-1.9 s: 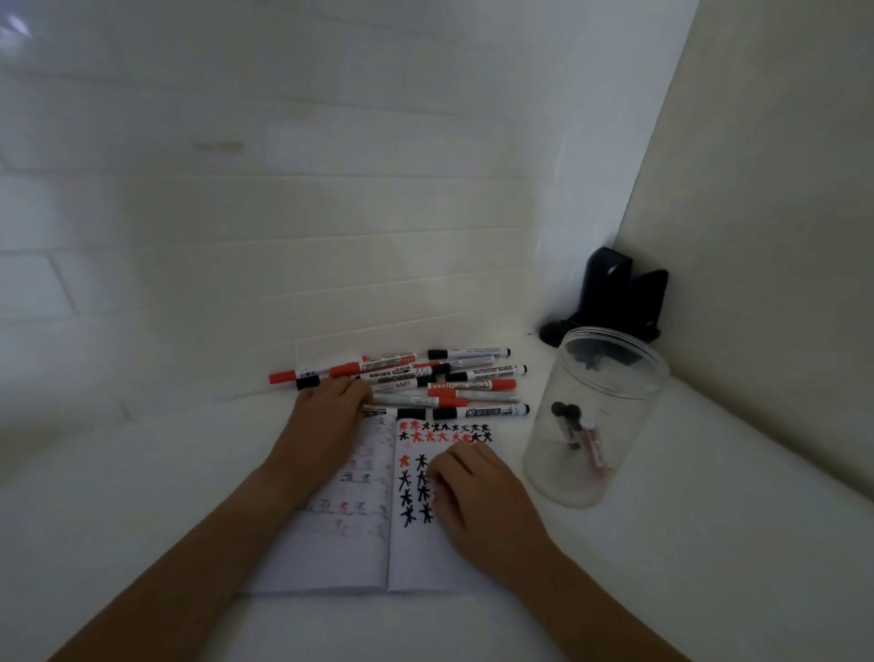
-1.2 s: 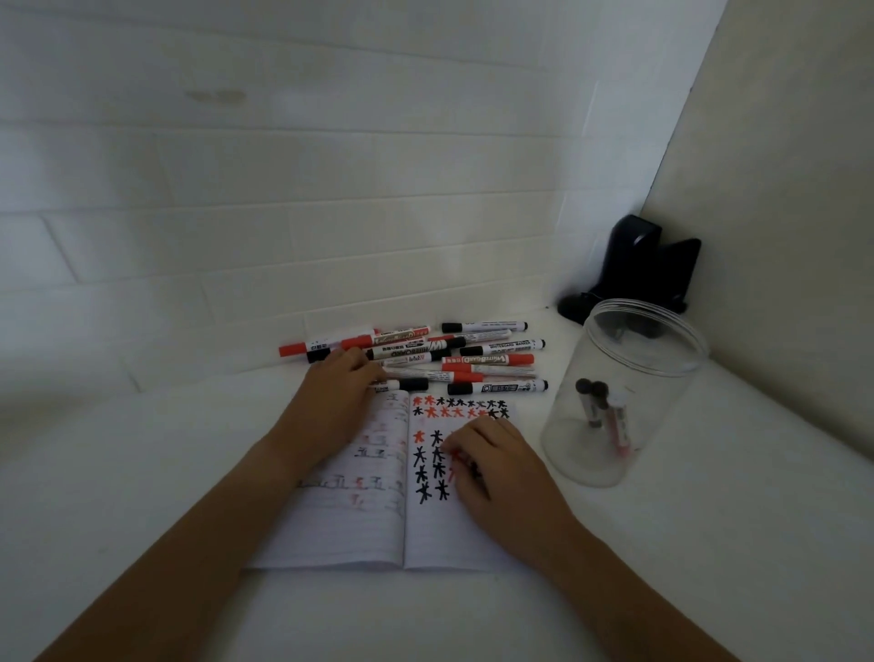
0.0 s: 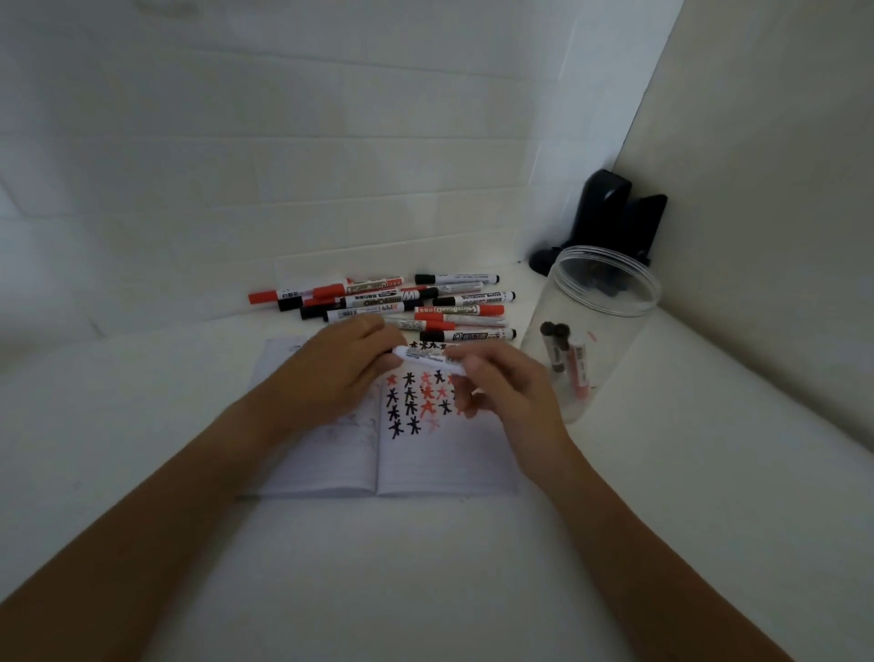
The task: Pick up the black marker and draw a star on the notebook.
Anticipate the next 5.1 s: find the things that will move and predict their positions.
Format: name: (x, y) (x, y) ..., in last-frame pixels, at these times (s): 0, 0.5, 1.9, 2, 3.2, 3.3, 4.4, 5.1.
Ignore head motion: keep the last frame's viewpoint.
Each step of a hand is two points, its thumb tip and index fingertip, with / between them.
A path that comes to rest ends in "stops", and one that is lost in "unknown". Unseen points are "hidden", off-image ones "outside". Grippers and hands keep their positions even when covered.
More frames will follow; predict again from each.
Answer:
black-capped white marker: (434, 358) (430, 391) (479, 373) (507, 397) (509, 394) (503, 395) (503, 394) (468, 391)
left hand: (402, 353)/(402, 356) (428, 378)/(418, 390) (400, 394)/(414, 351) (400, 395)/(414, 350) (400, 397)/(413, 358) (400, 396)/(414, 357) (401, 394)/(415, 357) (417, 391)/(429, 380)
right hand: (466, 360)/(452, 356) (420, 393)/(421, 380) (453, 373)/(449, 373) (467, 360)/(449, 381) (468, 395)/(482, 411) (462, 393)/(479, 410) (457, 396)/(475, 412) (443, 379)/(436, 380)

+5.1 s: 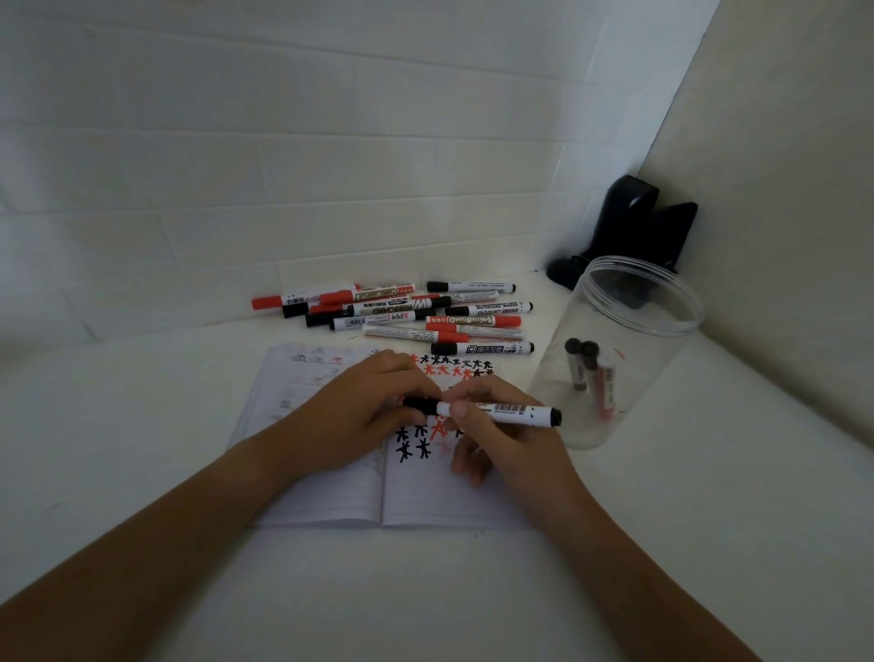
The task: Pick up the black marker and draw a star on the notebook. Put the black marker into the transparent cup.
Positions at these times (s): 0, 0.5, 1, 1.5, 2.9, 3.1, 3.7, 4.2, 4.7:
black-capped white marker: (483, 411) (438, 401) (446, 408) (453, 398) (686, 226) (668, 251) (623, 315) (593, 359) (593, 359)
black-capped white marker: (482, 348) (482, 348) (482, 348) (482, 348) (482, 348) (482, 348) (482, 348) (484, 348) (436, 367)
left hand: (428, 410)/(441, 397) (433, 403)/(441, 384) (437, 404)/(443, 392) (435, 396)/(431, 397) (419, 415)/(434, 381) (422, 414)/(435, 383) (422, 413)/(436, 382) (419, 412)/(433, 376) (418, 371)/(419, 351)
right hand: (457, 399)/(448, 400) (468, 394)/(460, 403) (448, 417)/(454, 412) (470, 404)/(468, 394) (732, 172)/(751, 136) (611, 265)/(603, 290) (549, 303)/(538, 307) (466, 361)/(459, 333) (431, 389)/(413, 357)

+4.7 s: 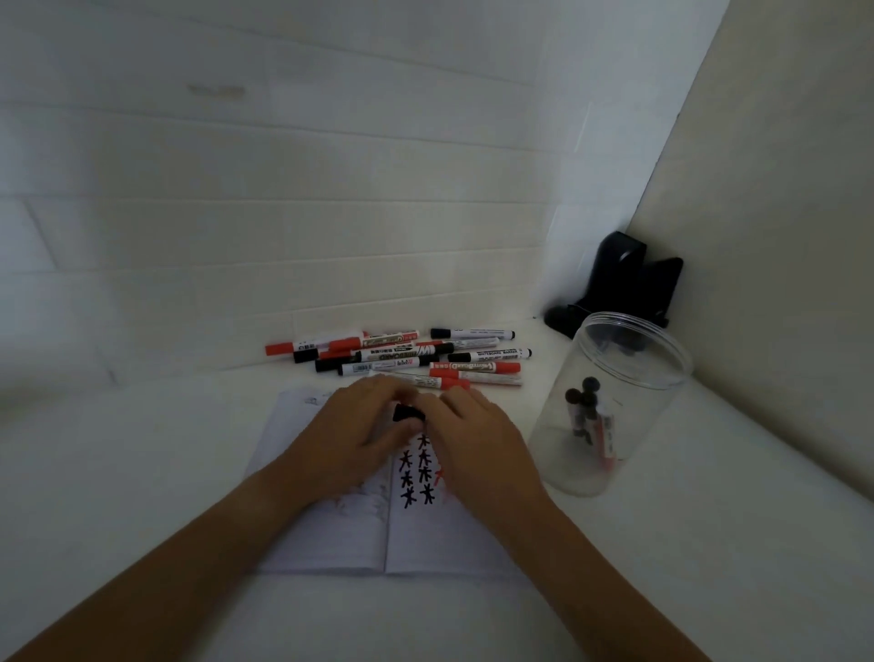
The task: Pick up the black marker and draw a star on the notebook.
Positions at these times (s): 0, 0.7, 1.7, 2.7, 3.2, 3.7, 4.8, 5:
black-capped white marker: (440, 414) (468, 452) (521, 445) (531, 456) (532, 454) (530, 452) (520, 457) (515, 468)
left hand: (423, 418)/(424, 398) (436, 439)/(428, 456) (424, 457)/(437, 417) (424, 457)/(433, 415) (423, 457)/(432, 415) (422, 458)/(432, 416) (419, 439)/(431, 425) (423, 443)/(435, 429)
right hand: (434, 434)/(418, 404) (436, 456)/(433, 442) (490, 440)/(482, 444) (483, 461)/(504, 477) (485, 456)/(509, 476) (484, 462)/(513, 480) (471, 442)/(479, 443) (475, 442)/(470, 443)

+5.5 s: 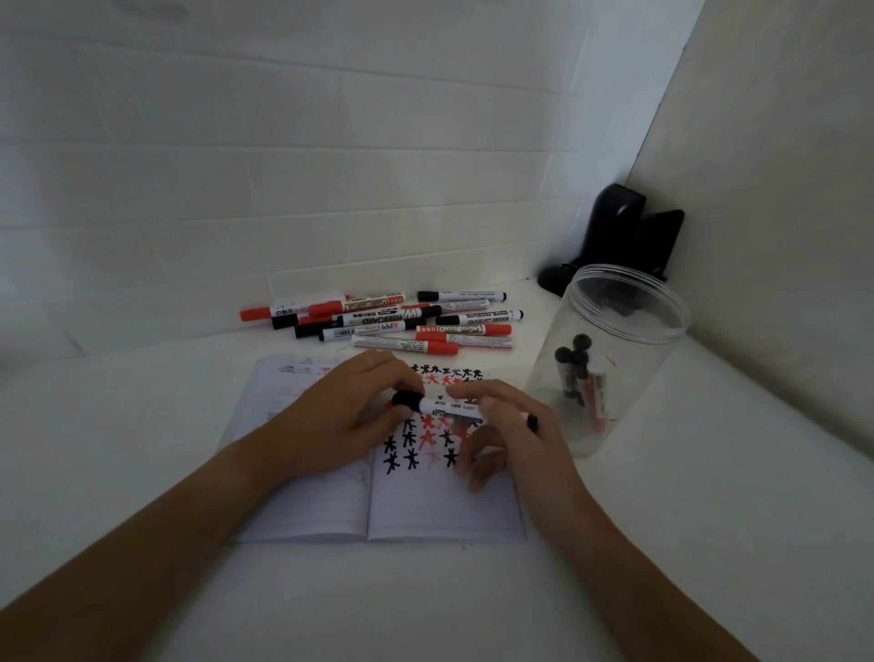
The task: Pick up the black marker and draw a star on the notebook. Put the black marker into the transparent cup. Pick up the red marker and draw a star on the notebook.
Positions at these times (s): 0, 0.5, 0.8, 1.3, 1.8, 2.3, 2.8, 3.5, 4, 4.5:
black-capped white marker: (464, 411) (458, 443) (496, 443) (485, 435) (587, 261) (609, 375) stops
red-capped white marker: (406, 344) (406, 344) (406, 344) (406, 344) (406, 344) (406, 344) (406, 344) (408, 345) (426, 389) (430, 378)
left hand: (411, 406)/(423, 393) (431, 421)/(442, 405) (404, 397)/(414, 395) (399, 405)/(414, 394) (396, 404)/(411, 391) (400, 407)/(417, 382) (400, 401)/(415, 380) (390, 339)/(396, 331) (436, 391)/(440, 381) (391, 381)/(396, 366)
right hand: (483, 393)/(452, 392) (424, 438)/(421, 419) (425, 428)/(451, 443) (420, 416)/(444, 433) (608, 218)/(658, 144) (624, 289)/(623, 316) (532, 307)/(524, 306) (446, 398)/(446, 397) (435, 402)/(440, 387) (450, 382)/(463, 369)

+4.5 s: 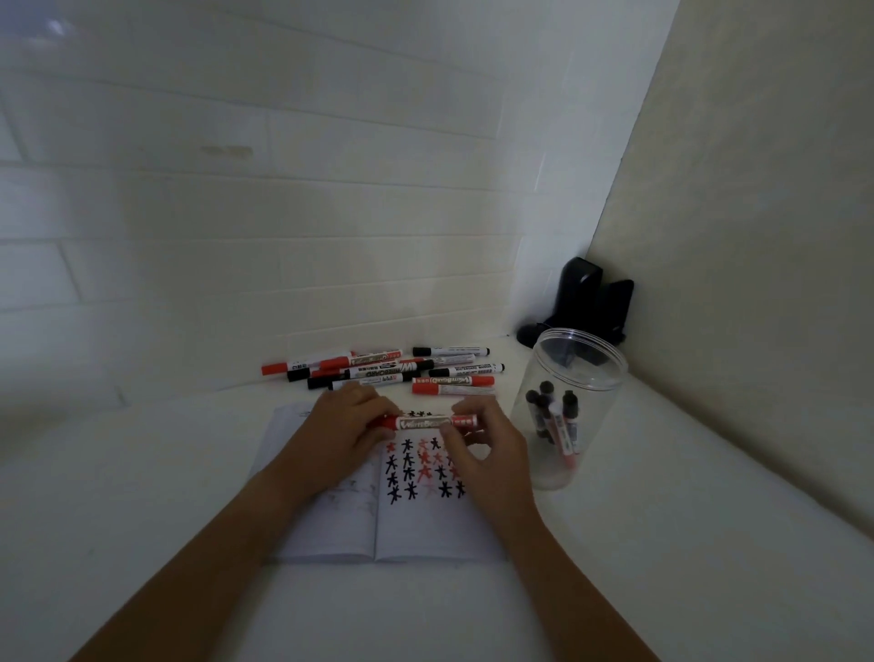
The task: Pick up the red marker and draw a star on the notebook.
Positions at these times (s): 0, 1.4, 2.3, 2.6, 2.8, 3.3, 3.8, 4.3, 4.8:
red-capped white marker: (426, 422) (454, 426) (498, 449) (515, 454) (517, 452) (512, 454) (512, 454) (514, 452) (507, 456)
left hand: (394, 425)/(398, 412) (397, 438)/(405, 419) (402, 449)/(406, 416) (402, 450)/(402, 414) (401, 450)/(402, 415) (401, 448)/(403, 415) (401, 449)/(403, 417) (401, 450)/(403, 417) (391, 437)/(402, 419)
right hand: (443, 424)/(453, 413) (456, 431)/(440, 400) (463, 443)/(467, 452) (476, 458)/(487, 468) (485, 451)/(500, 474) (480, 461)/(499, 482) (481, 462)/(504, 480) (483, 465)/(505, 481) (477, 464)/(492, 485)

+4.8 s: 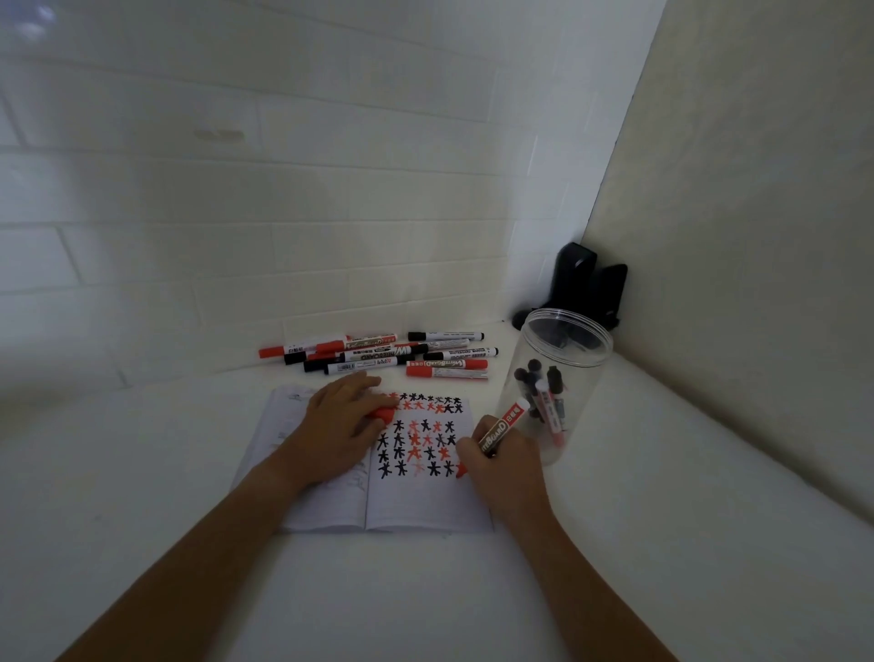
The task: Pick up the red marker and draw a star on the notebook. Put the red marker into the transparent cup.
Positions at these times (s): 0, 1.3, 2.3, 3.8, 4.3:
red-capped white marker: (496, 434) (436, 433) (442, 439) (553, 293) hidden
left hand: (383, 416)/(395, 400) (406, 431)/(421, 418) (387, 413)/(395, 407) (384, 422)/(398, 412) (384, 421)/(399, 409)
right hand: (467, 441)/(480, 461) (456, 418)/(434, 420) (423, 427)/(423, 418) (573, 274)/(578, 265) (559, 317)/(562, 354)

